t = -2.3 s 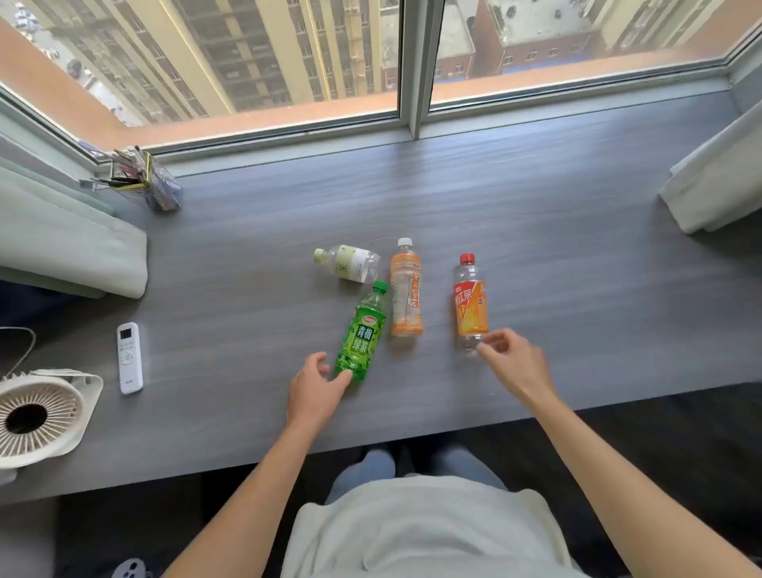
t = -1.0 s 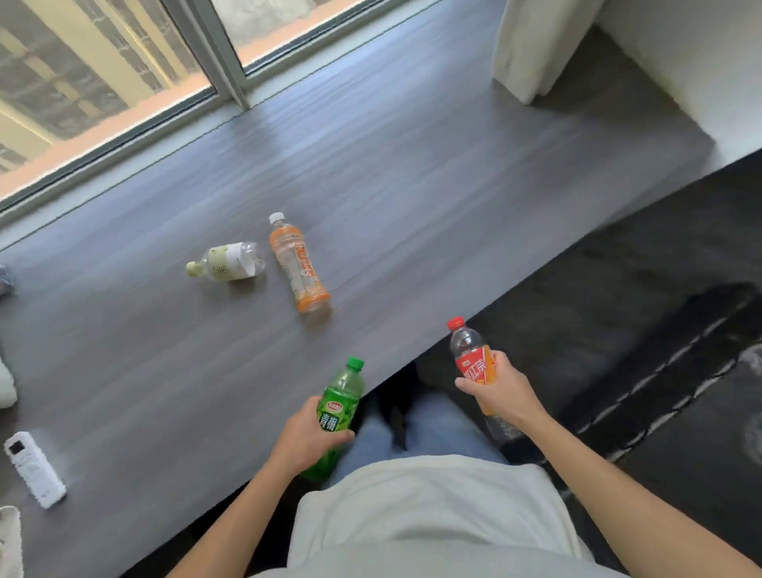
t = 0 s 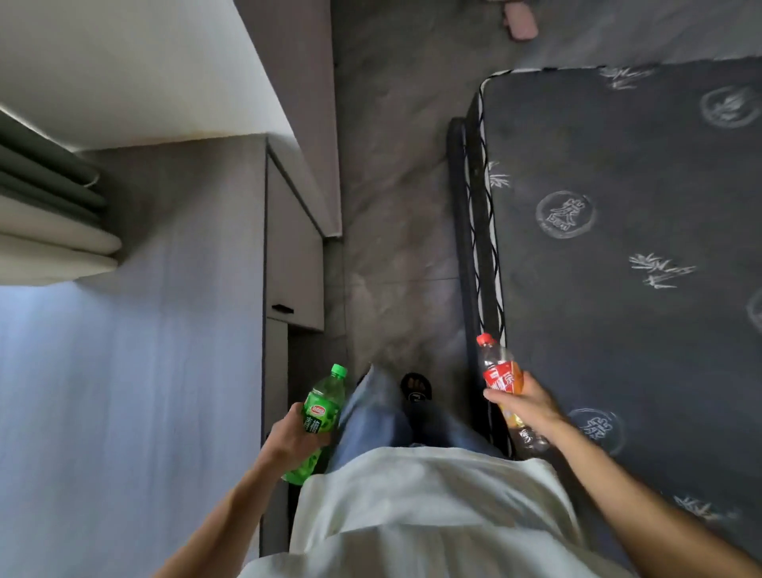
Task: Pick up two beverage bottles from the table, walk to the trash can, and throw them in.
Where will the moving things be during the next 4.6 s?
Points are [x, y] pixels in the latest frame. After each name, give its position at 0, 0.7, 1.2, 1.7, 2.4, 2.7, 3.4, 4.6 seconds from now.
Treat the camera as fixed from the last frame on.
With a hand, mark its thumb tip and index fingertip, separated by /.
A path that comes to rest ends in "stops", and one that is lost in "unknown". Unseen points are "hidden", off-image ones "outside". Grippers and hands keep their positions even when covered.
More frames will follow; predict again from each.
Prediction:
green bottle with green cap: [316, 423] [338, 204] [351, 115] [335, 36] outside outside outside outside
red-capped iced tea bottle: [508, 392] [503, 247] [514, 97] outside outside outside outside outside
left hand: [329, 439]/[310, 420] [352, 212]/[336, 205] [368, 119]/[347, 121] [351, 40]/[337, 50] outside outside outside outside
right hand: [485, 398]/[502, 389] [481, 251]/[498, 251] [493, 102]/[506, 111] outside outside outside outside outside

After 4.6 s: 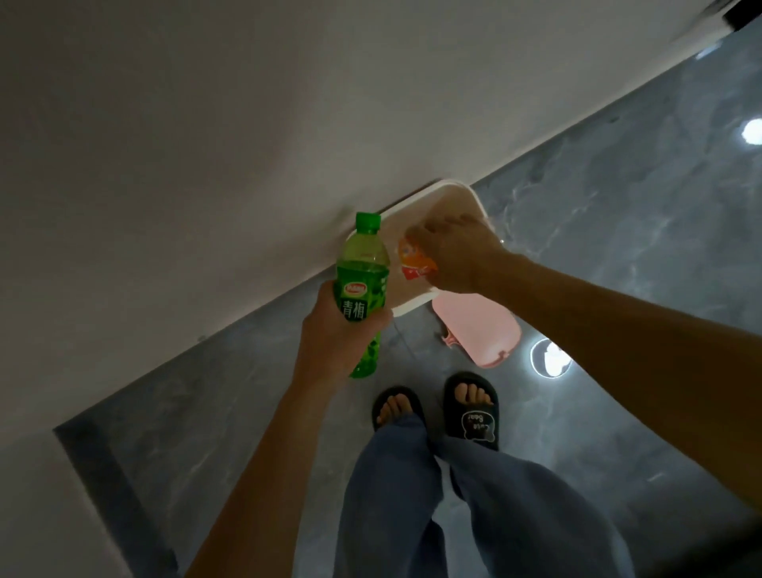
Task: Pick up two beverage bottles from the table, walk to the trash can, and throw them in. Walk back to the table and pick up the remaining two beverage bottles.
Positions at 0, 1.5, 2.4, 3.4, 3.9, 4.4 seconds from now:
green bottle with green cap: [360, 298] [418, 256] [416, 271] [416, 271] [416, 271] hidden
left hand: [388, 311]/[360, 284] [430, 269]/[414, 236] [402, 288]/[406, 281] unknown
right hand: [428, 276]/[416, 238] [431, 302]/[427, 296] [457, 338]/[443, 303] unknown

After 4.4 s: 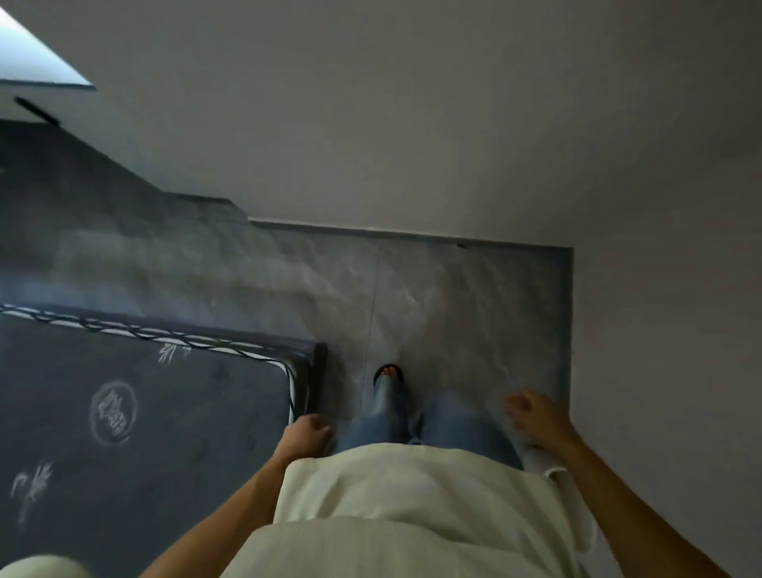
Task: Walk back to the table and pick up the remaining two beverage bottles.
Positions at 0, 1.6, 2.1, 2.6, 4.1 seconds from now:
left hand: [326, 431]/[328, 434] [146, 276]/[155, 275] [77, 286]/[85, 284] outside outside
right hand: [513, 409]/[512, 415] [278, 165]/[274, 169] [93, 149]/[100, 156] outside/[3, 158] outside

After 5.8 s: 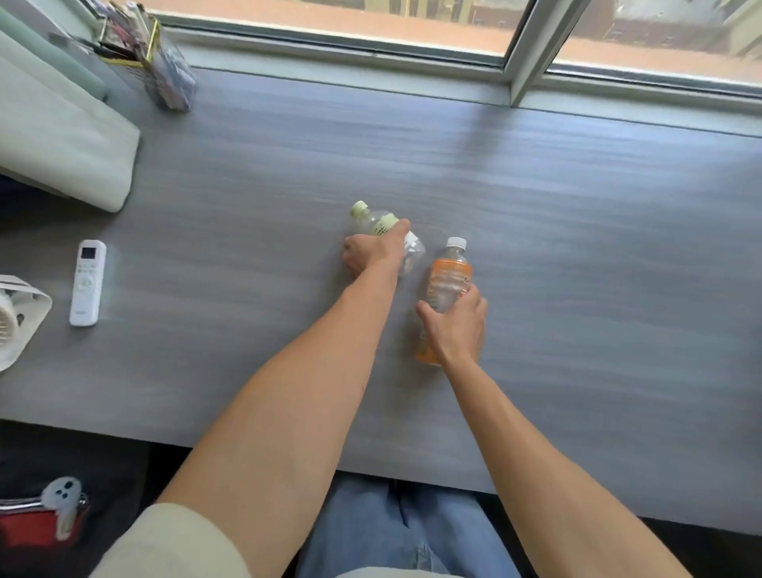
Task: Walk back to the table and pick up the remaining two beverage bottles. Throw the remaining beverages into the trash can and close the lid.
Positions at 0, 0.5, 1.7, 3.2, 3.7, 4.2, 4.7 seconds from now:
orange-labeled bottle with white cap: [443, 301] [470, 352] outside outside outside outside outside
small clear bottle with pale green label: [389, 235] [354, 310] [498, 548] outside outside outside outside
left hand: [408, 220]/[371, 244] [374, 312]/[341, 302] outside/[514, 551] outside outside outside outside
right hand: [421, 303]/[463, 289] [454, 362]/[474, 338] outside outside outside outside outside

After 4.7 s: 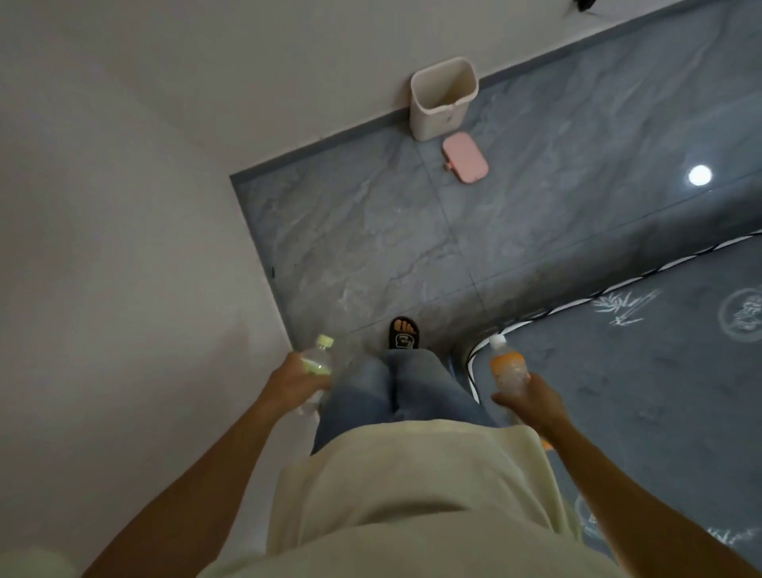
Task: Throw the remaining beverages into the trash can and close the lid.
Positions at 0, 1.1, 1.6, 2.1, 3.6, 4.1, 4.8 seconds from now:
orange-labeled bottle with white cap: [519, 391] [524, 182] [536, 56] [469, 56] [446, 82] stops
small clear bottle with pale green label: [313, 372] [381, 78] [365, 71] [421, 56] [446, 93] [447, 103] [447, 99]
left hand: [332, 386]/[323, 375] [391, 82]/[386, 81] [386, 69]/[366, 90] [433, 60]/[422, 53] [452, 99]/[444, 86] [448, 103]/[447, 99] [457, 146]/[462, 144]
right hand: [491, 400]/[515, 390] [506, 170]/[516, 199] [509, 54]/[534, 71] [459, 45]/[470, 68] [441, 110]/[440, 105] [440, 112]/[441, 106] [463, 162]/[467, 158]

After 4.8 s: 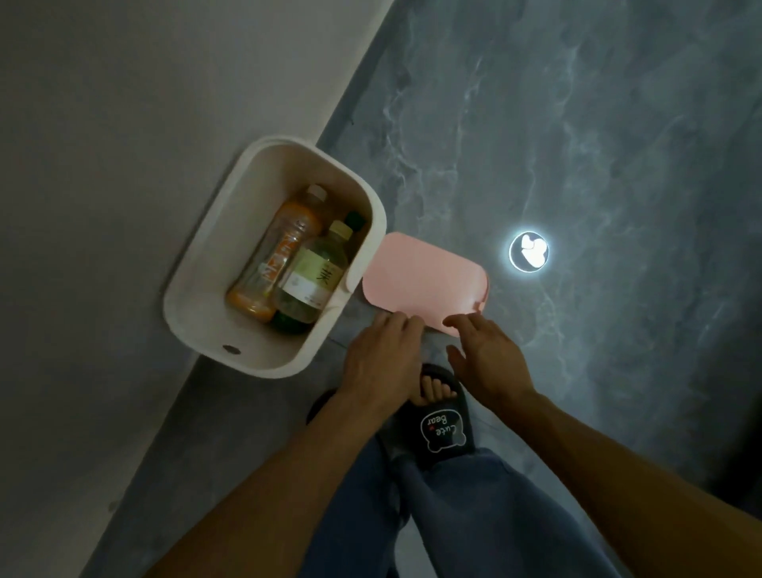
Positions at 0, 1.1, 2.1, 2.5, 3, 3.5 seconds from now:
pink trash can lid: [425, 281] [397, 383] [274, 244] stops
left hand: [419, 345]/[423, 323] [398, 478]/[424, 416] [284, 327]/[274, 260] [291, 328]/[279, 264] [297, 326]/[268, 265] [299, 327]/[276, 265]
right hand: [450, 348]/[447, 321] [469, 487]/[453, 435] [305, 301]/[304, 288] [351, 287]/[347, 301] [334, 285]/[328, 313] [334, 285]/[331, 297]

